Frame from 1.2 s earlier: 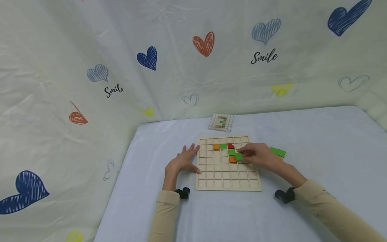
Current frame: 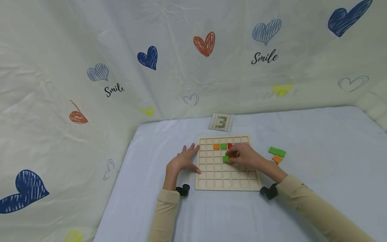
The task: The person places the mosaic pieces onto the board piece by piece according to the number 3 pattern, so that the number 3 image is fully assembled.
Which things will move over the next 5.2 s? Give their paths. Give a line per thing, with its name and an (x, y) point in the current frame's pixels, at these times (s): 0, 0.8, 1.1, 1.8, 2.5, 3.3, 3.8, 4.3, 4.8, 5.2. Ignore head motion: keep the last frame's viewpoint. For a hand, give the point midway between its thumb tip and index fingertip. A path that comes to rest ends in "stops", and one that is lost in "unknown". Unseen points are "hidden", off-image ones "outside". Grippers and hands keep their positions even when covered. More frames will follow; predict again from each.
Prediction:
green square tile: (273, 150) (273, 150) (273, 150) (273, 150) (273, 149) (273, 149) (272, 149) (270, 151) (264, 152) (257, 153)
right hand: (232, 159) (231, 161) (234, 161) (247, 157) (263, 150) (277, 150) (277, 151) (274, 149) (269, 150) (265, 152)

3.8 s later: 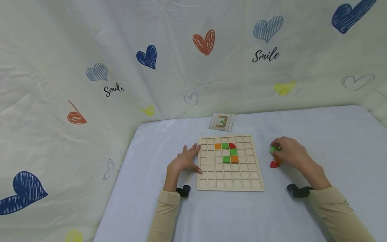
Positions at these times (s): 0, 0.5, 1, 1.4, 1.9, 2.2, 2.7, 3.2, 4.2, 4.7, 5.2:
green square tile: (273, 150) (271, 152) (265, 153) (258, 153) (251, 156) (245, 159) (239, 165) (235, 166) stops
right hand: (278, 151) (276, 149) (270, 151) (266, 152) (259, 156) (253, 160) (245, 165) (241, 167) (255, 163) (272, 163) (281, 164)

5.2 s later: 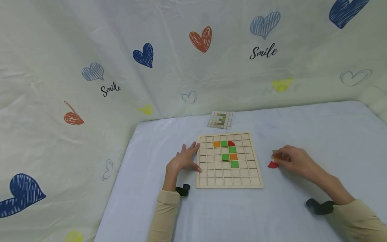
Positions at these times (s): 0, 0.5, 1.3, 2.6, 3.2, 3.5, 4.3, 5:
red quarter-circle tile: (273, 165) (273, 165) (269, 166) (244, 167) (236, 170) stops
right hand: (280, 161) (282, 164) (274, 168) (249, 169) (241, 171) (239, 173) (239, 174) (256, 168)

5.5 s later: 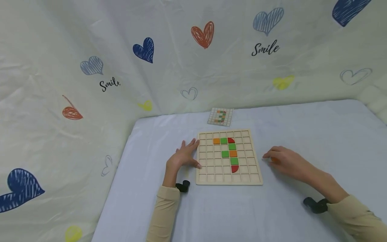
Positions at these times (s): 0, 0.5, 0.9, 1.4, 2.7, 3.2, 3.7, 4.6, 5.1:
green square tile: (276, 150) (276, 150) (277, 150) (277, 149) (252, 156) (239, 163) (230, 167) (227, 167) (228, 168)
right hand: (274, 162) (280, 162) (282, 155) (281, 152) (260, 157) (247, 164) (237, 169) (235, 170) (240, 167)

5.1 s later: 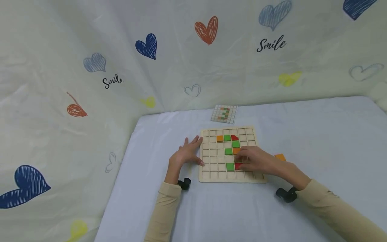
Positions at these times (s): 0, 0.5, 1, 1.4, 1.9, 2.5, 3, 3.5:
orange square tile: (280, 158) (280, 158) (280, 158) (279, 158) (274, 160) (262, 158) (250, 157) (241, 159)
right hand: (243, 166) (265, 161) (281, 160) (285, 160) (279, 157) (268, 159) (258, 159) (250, 160)

